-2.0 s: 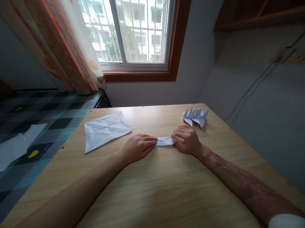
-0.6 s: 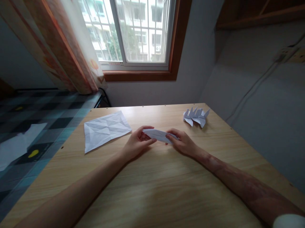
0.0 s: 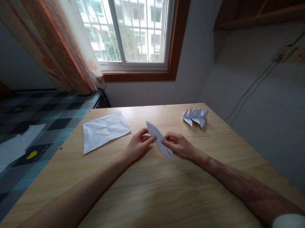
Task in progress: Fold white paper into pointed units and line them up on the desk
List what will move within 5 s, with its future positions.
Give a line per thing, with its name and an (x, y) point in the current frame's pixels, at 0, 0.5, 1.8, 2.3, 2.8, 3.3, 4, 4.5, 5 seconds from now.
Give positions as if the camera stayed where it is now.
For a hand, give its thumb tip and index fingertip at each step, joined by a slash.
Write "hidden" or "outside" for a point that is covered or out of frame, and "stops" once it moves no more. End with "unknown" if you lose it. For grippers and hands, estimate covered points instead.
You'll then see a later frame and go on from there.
white folded paper unit: (159, 140) (159, 144) (160, 145) stops
left hand: (157, 138)/(155, 134) (159, 140)/(157, 134) (159, 141)/(157, 139) (159, 142)/(158, 141) (160, 143)/(159, 138) (159, 142)/(157, 138) (158, 141)/(158, 137) (160, 145)/(160, 138) (160, 145)/(159, 139)
right hand: (162, 142)/(163, 144) (161, 143)/(160, 136) (163, 142)/(162, 139) (163, 142)/(160, 142) (163, 144)/(160, 137) (163, 142)/(163, 138) (165, 142)/(161, 138) (163, 143)/(160, 139) (163, 144)/(160, 140)

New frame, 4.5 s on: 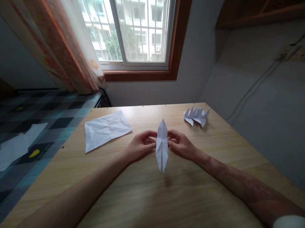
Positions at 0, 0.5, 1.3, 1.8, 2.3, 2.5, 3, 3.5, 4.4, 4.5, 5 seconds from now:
left hand: (161, 144)/(160, 137) (161, 144)/(160, 138) (161, 143)/(158, 142) (160, 140)/(157, 140) (160, 143)/(157, 137) (159, 142)/(157, 137) (160, 142)/(157, 138) (162, 145)/(159, 140) (162, 145)/(162, 139) (161, 144)/(161, 139) (161, 142)/(156, 141)
right hand: (164, 142)/(161, 138) (164, 143)/(161, 139) (167, 141)/(162, 138) (164, 141)/(166, 130) (164, 142)/(164, 141) (164, 142)/(162, 141) (165, 141)/(166, 136) (164, 144)/(163, 141) (166, 147)/(167, 144) (166, 146)/(167, 143) (163, 147)/(159, 142)

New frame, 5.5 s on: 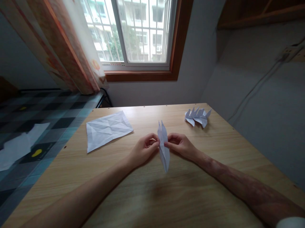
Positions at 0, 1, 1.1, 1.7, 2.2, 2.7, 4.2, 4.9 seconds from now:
white folded paper unit: (163, 146) (162, 145) (162, 145) (163, 145) (162, 145) (162, 146) (165, 152) (165, 160)
right hand: (164, 145)/(165, 145) (167, 139)/(166, 145) (166, 142)/(165, 143) (166, 145)/(168, 141) stops

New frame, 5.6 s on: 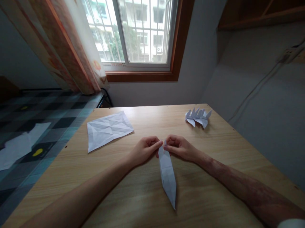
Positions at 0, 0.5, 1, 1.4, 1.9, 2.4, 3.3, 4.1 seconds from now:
white folded paper unit: (167, 172) (170, 167) (161, 145) (159, 143) (158, 143) (161, 147) (164, 150) (160, 143)
left hand: (165, 143)/(160, 150) (165, 141)/(162, 150) (162, 139)/(158, 143) (159, 136)/(154, 140) (160, 136)/(155, 139) (162, 138)/(157, 142) (165, 146)/(163, 147) (163, 145)/(159, 141)
right hand: (164, 149)/(167, 148) (165, 142)/(167, 146) (171, 135)/(173, 124) (162, 155)/(157, 143) (162, 164)/(158, 143) (165, 148)/(164, 149) (167, 140)/(168, 142) (166, 143)/(167, 140)

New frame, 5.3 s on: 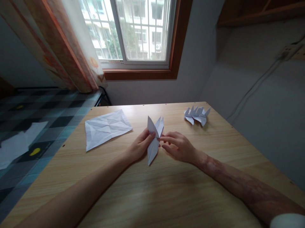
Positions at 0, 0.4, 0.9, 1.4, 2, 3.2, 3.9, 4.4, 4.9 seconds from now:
white folded paper unit: (154, 139) (153, 139) (159, 143) (157, 143) (159, 142) (160, 144) (160, 146) (160, 138) (160, 140)
left hand: (157, 134)/(157, 133) (154, 132)/(155, 135) (161, 144)/(160, 142) (163, 151)/(157, 140) (165, 150)/(161, 141) (163, 141)/(162, 144) (163, 141)/(160, 146) (164, 143)/(161, 142) (163, 146)/(161, 146)
right hand: (163, 146)/(158, 142) (165, 144)/(157, 137) (164, 141)/(170, 140) (165, 141)/(168, 126) (164, 143)/(165, 145) (165, 143)/(166, 132) (165, 139)/(166, 137) (172, 127)/(170, 130) (166, 138)/(163, 134)

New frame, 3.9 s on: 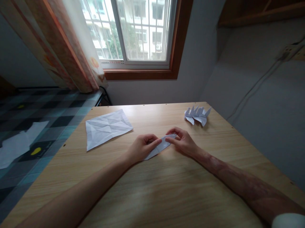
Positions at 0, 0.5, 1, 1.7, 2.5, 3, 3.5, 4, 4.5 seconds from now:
white folded paper unit: (161, 146) (161, 138) (160, 139) (157, 132) (160, 136) (160, 138) (160, 141) (159, 142) (163, 135)
left hand: (163, 140)/(161, 146) (164, 143)/(162, 142) (163, 146)/(161, 146) (152, 129)/(150, 129) (158, 140)/(162, 129) (159, 140)/(162, 140) (157, 134)/(157, 139) (156, 133)/(155, 133) (161, 142)/(160, 138)
right hand: (165, 139)/(167, 137) (172, 127)/(170, 130) (167, 138)/(163, 133) (168, 133)/(168, 134) (165, 138)/(166, 140) (165, 139)/(165, 136) (165, 141)/(163, 137) (163, 148)/(158, 141) (167, 137)/(166, 140)

